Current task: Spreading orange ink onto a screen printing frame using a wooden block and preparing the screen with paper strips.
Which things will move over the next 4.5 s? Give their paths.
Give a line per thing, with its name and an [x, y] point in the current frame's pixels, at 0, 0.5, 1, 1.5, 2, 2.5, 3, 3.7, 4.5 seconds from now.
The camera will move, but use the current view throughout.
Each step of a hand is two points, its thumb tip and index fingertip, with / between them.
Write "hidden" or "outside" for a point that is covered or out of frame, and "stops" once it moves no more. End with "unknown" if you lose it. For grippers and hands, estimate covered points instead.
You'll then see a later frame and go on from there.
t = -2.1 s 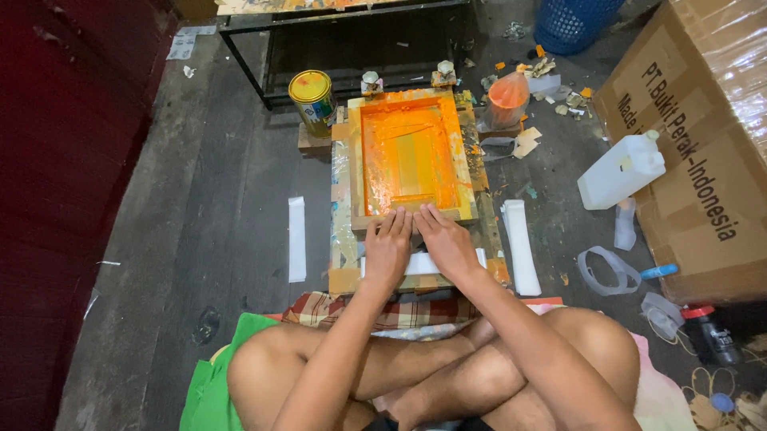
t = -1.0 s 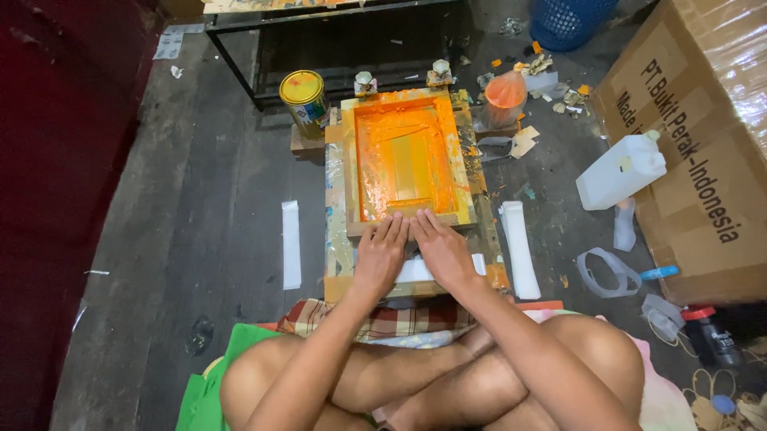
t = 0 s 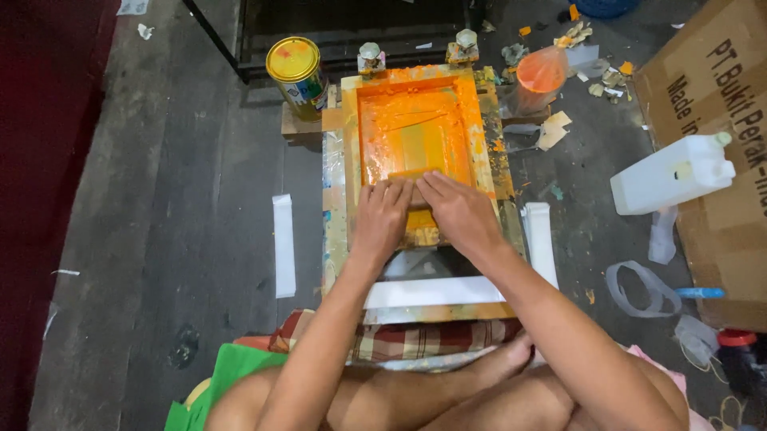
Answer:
wooden squeegee block: [416, 192] [415, 136] [419, 184] [423, 230] [424, 244] stops
left hand: [405, 196]/[412, 180] [403, 136]/[408, 123] [401, 192]/[407, 185] [408, 238]/[408, 231] [407, 250]/[413, 246] [413, 260]/[424, 239] [417, 260]/[424, 237] [415, 257]/[425, 236] [415, 240]/[423, 228]
right hand: [435, 197]/[417, 178] [431, 139]/[416, 125] [446, 187]/[428, 186] [449, 243]/[434, 231] [449, 258]/[432, 248] [447, 255]/[427, 235] [444, 256]/[429, 237] [437, 258]/[426, 234] [439, 237]/[426, 231]

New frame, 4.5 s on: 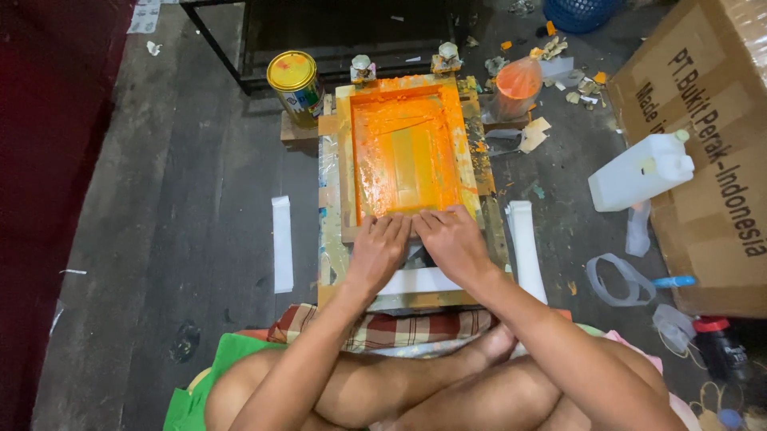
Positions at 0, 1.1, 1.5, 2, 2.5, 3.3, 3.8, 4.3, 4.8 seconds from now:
wooden squeegee block: [412, 226] [403, 144] [408, 197] [414, 229] stops
left hand: [402, 226]/[410, 215] [391, 146]/[394, 141] [396, 203]/[396, 204] [403, 237]/[402, 232] [405, 241]/[410, 229] [407, 242]/[411, 225] stops
right hand: [426, 223]/[413, 217] [415, 145]/[406, 140] [431, 203]/[416, 198] [440, 238]/[423, 225] [430, 239]/[414, 232] [433, 238]/[415, 221] [434, 239]/[416, 221] [433, 239]/[417, 222] [426, 229]/[416, 221]

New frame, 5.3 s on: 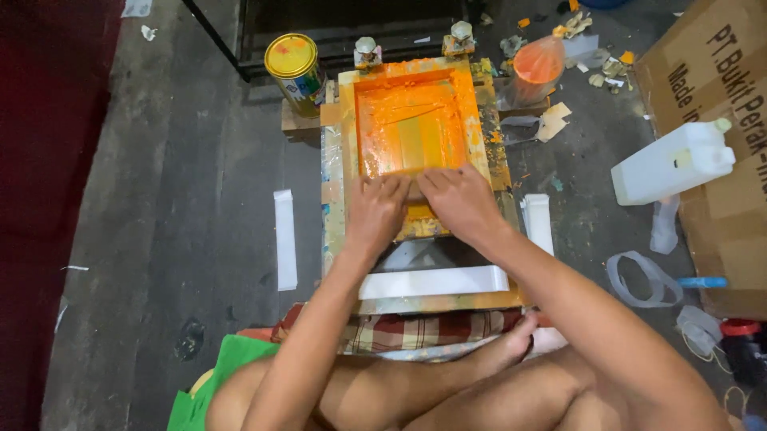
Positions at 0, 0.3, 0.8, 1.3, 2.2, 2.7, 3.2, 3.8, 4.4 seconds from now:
wooden squeegee block: [415, 189] [407, 144] [408, 143] [415, 217] [420, 235] stops
left hand: [402, 196]/[409, 177] [396, 145]/[399, 133] [394, 146]/[401, 138] [397, 227]/[396, 226] [409, 248]/[417, 232] [409, 255]/[419, 233] [419, 250]/[422, 231] [416, 249]/[421, 231] [412, 239]/[419, 222]
right hand: [431, 182]/[423, 179] [418, 141]/[410, 132] [423, 139]/[415, 135] [439, 223]/[432, 222] [440, 247]/[422, 227] [441, 254]/[423, 227] [437, 258]/[423, 225] [435, 253]/[423, 226] [440, 241]/[423, 221]

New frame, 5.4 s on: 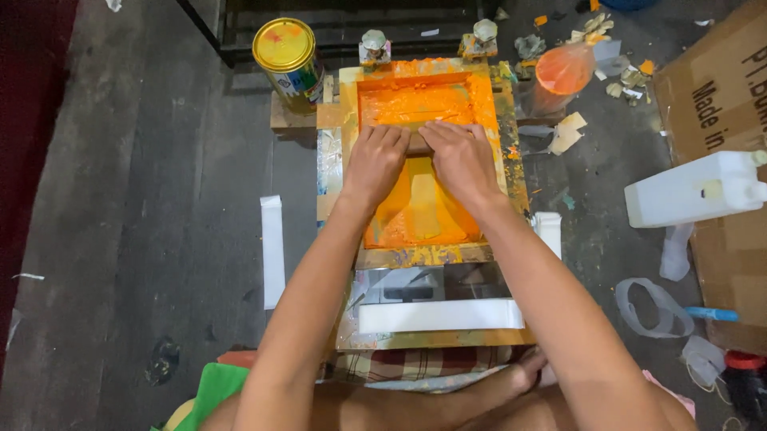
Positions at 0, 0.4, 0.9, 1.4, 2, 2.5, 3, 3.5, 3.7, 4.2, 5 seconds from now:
wooden squeegee block: [417, 141] [424, 183] [427, 232] [429, 248] [428, 247] [428, 245] [423, 255] [421, 249] [424, 256] [428, 254] [425, 234]
left hand: [403, 140]/[407, 129] [406, 189]/[404, 191] [412, 245]/[411, 231] [418, 265]/[423, 248] [422, 267]/[427, 243] [422, 267]/[425, 242] [413, 278]/[417, 246] [410, 273]/[415, 241] [410, 279]/[416, 248] [416, 283]/[423, 248] [415, 244]/[423, 220]
right hand: [439, 146]/[421, 134] [450, 191]/[430, 178] [455, 247]/[441, 233] [456, 265]/[435, 241] [450, 261]/[432, 238] [448, 259]/[431, 237] [442, 265]/[433, 253] [440, 261]/[430, 248] [450, 273]/[430, 255] [449, 270]/[434, 249] [444, 253]/[429, 225]

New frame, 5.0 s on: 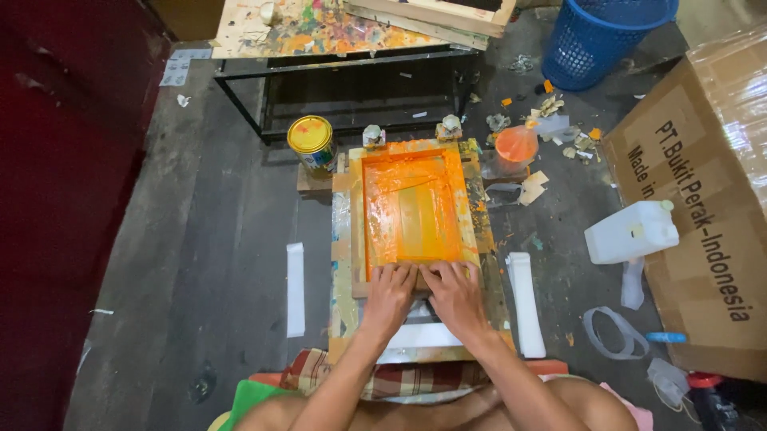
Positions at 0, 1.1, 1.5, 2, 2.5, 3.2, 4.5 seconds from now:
wooden squeegee block: [419, 275] [412, 245] [420, 281] [418, 287] stops
left hand: [411, 284]/[417, 264] [400, 258]/[406, 248] [405, 289]/[408, 283] [413, 310]/[416, 285] stops
right hand: [436, 292]/[422, 268] [433, 253]/[415, 238] [440, 295]/[423, 280] [431, 308]/[421, 285] [425, 312]/[424, 281] [437, 303]/[423, 282] [435, 298]/[420, 282]

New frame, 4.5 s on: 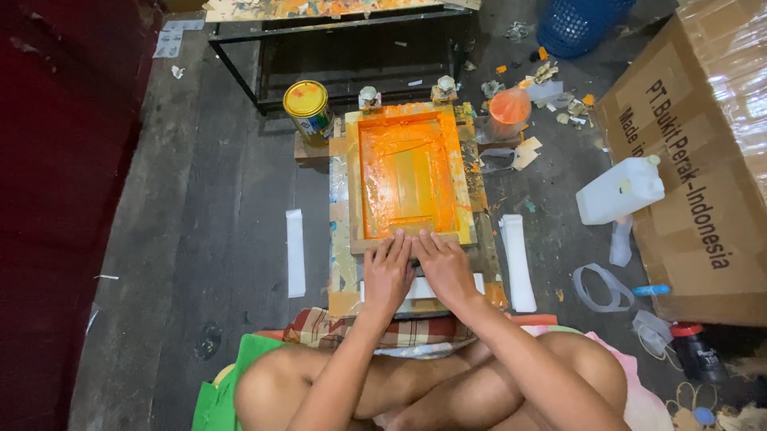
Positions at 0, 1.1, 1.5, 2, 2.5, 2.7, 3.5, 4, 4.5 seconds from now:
wooden squeegee block: [411, 242] [404, 169] [402, 166] [409, 230] [411, 244] stops
left hand: [408, 261]/[409, 235] [396, 171]/[401, 157] [393, 167]/[400, 156] [401, 242]/[402, 236] [402, 247]/[410, 239] [404, 254]/[410, 241] [412, 263]/[412, 237] stops
right hand: [427, 253]/[412, 237] [419, 178]/[406, 163] [418, 173]/[405, 161] [430, 235]/[415, 224] [427, 256]/[414, 236] [429, 262]/[414, 244] stops

